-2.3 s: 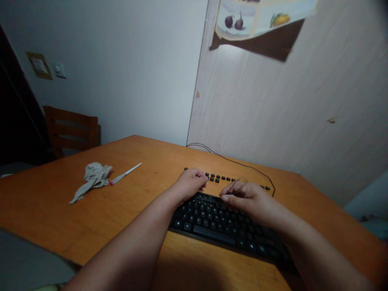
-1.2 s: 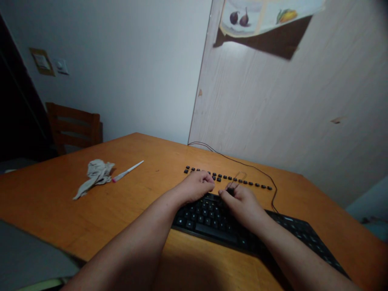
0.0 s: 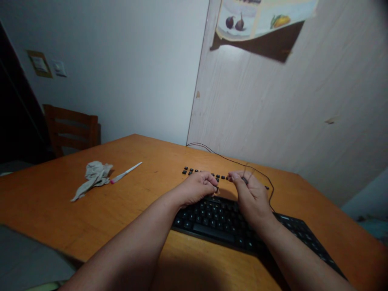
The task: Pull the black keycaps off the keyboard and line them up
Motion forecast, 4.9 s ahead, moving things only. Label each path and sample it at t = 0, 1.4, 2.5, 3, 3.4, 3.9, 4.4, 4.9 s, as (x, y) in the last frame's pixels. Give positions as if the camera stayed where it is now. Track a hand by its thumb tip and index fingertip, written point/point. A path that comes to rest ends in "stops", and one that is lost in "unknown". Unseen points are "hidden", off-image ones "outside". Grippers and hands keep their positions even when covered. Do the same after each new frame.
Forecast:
wire keycap puller: (244, 179) (229, 175) (226, 177) (243, 168) (242, 183) (233, 194) (229, 193) (227, 195)
black keycap: (216, 190) (224, 182) stops
left hand: (218, 191)/(217, 187) (204, 171)/(204, 170) (205, 173)/(205, 173) (205, 175)/(206, 175) (212, 181)/(211, 181) (213, 183)/(211, 184) (213, 184)/(212, 185) (212, 187)/(212, 187)
right hand: (234, 176)/(229, 181) (226, 183)/(225, 183) (224, 184)/(223, 184) (238, 166)/(233, 173) (236, 183)/(231, 185) (229, 199)/(226, 200) (223, 197)/(222, 202) (220, 198)/(224, 204)

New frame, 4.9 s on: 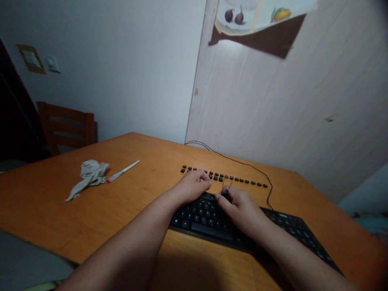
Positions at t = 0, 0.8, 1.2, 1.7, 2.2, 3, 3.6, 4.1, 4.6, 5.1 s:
wire keycap puller: (225, 193) (233, 190) (241, 184) (241, 184) (245, 181) (233, 192) (237, 177) (233, 177) (234, 176) (255, 172)
black keycap: hidden hidden (225, 198) (222, 192) (217, 188) (220, 192) (230, 180) stops
left hand: (210, 185)/(211, 186) (214, 192)/(213, 195) (213, 194)/(213, 197) (224, 196)/(223, 192) (217, 190)/(217, 187) (218, 188)/(217, 184) (208, 177)/(208, 173) (208, 178)/(208, 174) (208, 178)/(208, 174) (209, 182)/(210, 179)
right hand: (219, 196)/(222, 203) (225, 193)/(227, 199) (230, 187)/(232, 193) (227, 181)/(230, 188) (236, 181)/(232, 183) (224, 194)/(221, 191) (232, 185)/(232, 184) (229, 184)/(228, 182) (230, 181)/(231, 181) (250, 168)/(245, 180)

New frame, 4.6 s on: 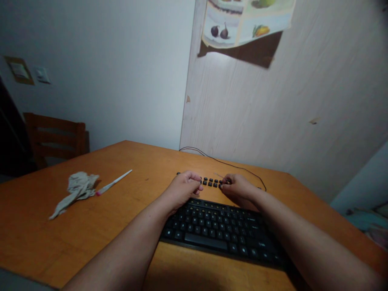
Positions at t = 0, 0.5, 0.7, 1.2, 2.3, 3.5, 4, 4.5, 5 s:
wire keycap puller: (228, 181) (247, 177) (244, 182) (234, 198) (235, 198) (245, 193) (229, 210) (240, 187) (234, 181)
black keycap: hidden hidden hidden hidden hidden (214, 199) (213, 199) (230, 190) (226, 188)
left hand: (201, 185)/(201, 181) (203, 189)/(203, 185) (204, 191)/(205, 189) (204, 193)/(206, 192) (207, 197)/(206, 195) (214, 202)/(214, 197) (213, 200)/(212, 195) (208, 190)/(207, 185) (206, 190)/(206, 187)
right hand: (225, 186)/(225, 186) (242, 173)/(238, 185) (238, 182)/(234, 186) (228, 204)/(226, 206) (223, 200)/(229, 205) (230, 187)/(229, 193) (216, 205)/(213, 201) (233, 192)/(232, 190) (229, 189)/(230, 189)

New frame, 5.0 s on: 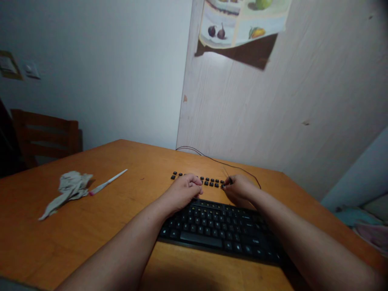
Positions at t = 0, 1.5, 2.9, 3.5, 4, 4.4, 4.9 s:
wire keycap puller: (230, 180) (240, 197) (235, 196) (240, 191) (236, 196) (233, 194) (231, 198)
black keycap: hidden hidden hidden (218, 197) (211, 200) (211, 198) (216, 194)
left hand: (202, 189)/(202, 186) (203, 193)/(203, 192) (206, 198)/(205, 199) (215, 203)/(215, 196) (210, 203)/(211, 199) (211, 201)/(210, 196) (212, 199)/(212, 194)
right hand: (225, 188)/(226, 188) (230, 202)/(230, 204) (224, 197)/(230, 205) (227, 187)/(230, 195) (223, 192)/(221, 199) (226, 193)/(219, 192) (222, 198)/(220, 193)

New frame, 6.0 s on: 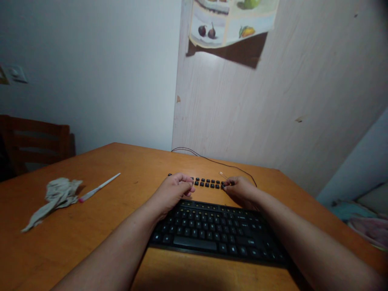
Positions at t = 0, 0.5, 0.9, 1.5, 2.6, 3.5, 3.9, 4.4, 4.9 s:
wire keycap puller: (232, 183) (230, 183) (231, 182) (256, 185) (252, 180) (274, 182) (260, 183) (243, 197) (238, 201)
left hand: (195, 186)/(193, 183) (194, 187)/(193, 185) (194, 187)/(194, 186) (195, 189)/(195, 187) (311, 263)/(317, 254) (318, 269)/(319, 269) (214, 193)/(214, 196) (213, 203)/(214, 206) (213, 204)/(212, 208)
right hand: (227, 190)/(225, 190) (226, 190)/(224, 190) (226, 189)/(226, 187) (250, 174)/(244, 183) (252, 177)/(245, 171) (273, 173)/(271, 175) (257, 180)/(256, 180) (235, 199)/(235, 203) (228, 202)/(229, 207)

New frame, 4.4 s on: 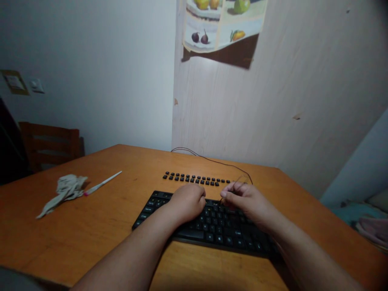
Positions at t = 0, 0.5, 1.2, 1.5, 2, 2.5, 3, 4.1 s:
wire keycap puller: (231, 191) (227, 195) (223, 198) (226, 195) (225, 198) (236, 186) (233, 188) (228, 196)
left hand: (204, 198)/(206, 201) (204, 199)/(204, 203) (203, 199)/(204, 202) (205, 202)/(206, 202) (206, 204)/(208, 202) (206, 205)/(208, 201) (215, 198)/(217, 193) (214, 198)/(215, 193)
right hand: (222, 192)/(224, 197) (217, 197)/(219, 202) (215, 198)/(216, 205) (216, 195)/(221, 203) (218, 198)/(222, 207) (225, 184)/(229, 191) (222, 185)/(224, 192) (221, 199)/(217, 195)

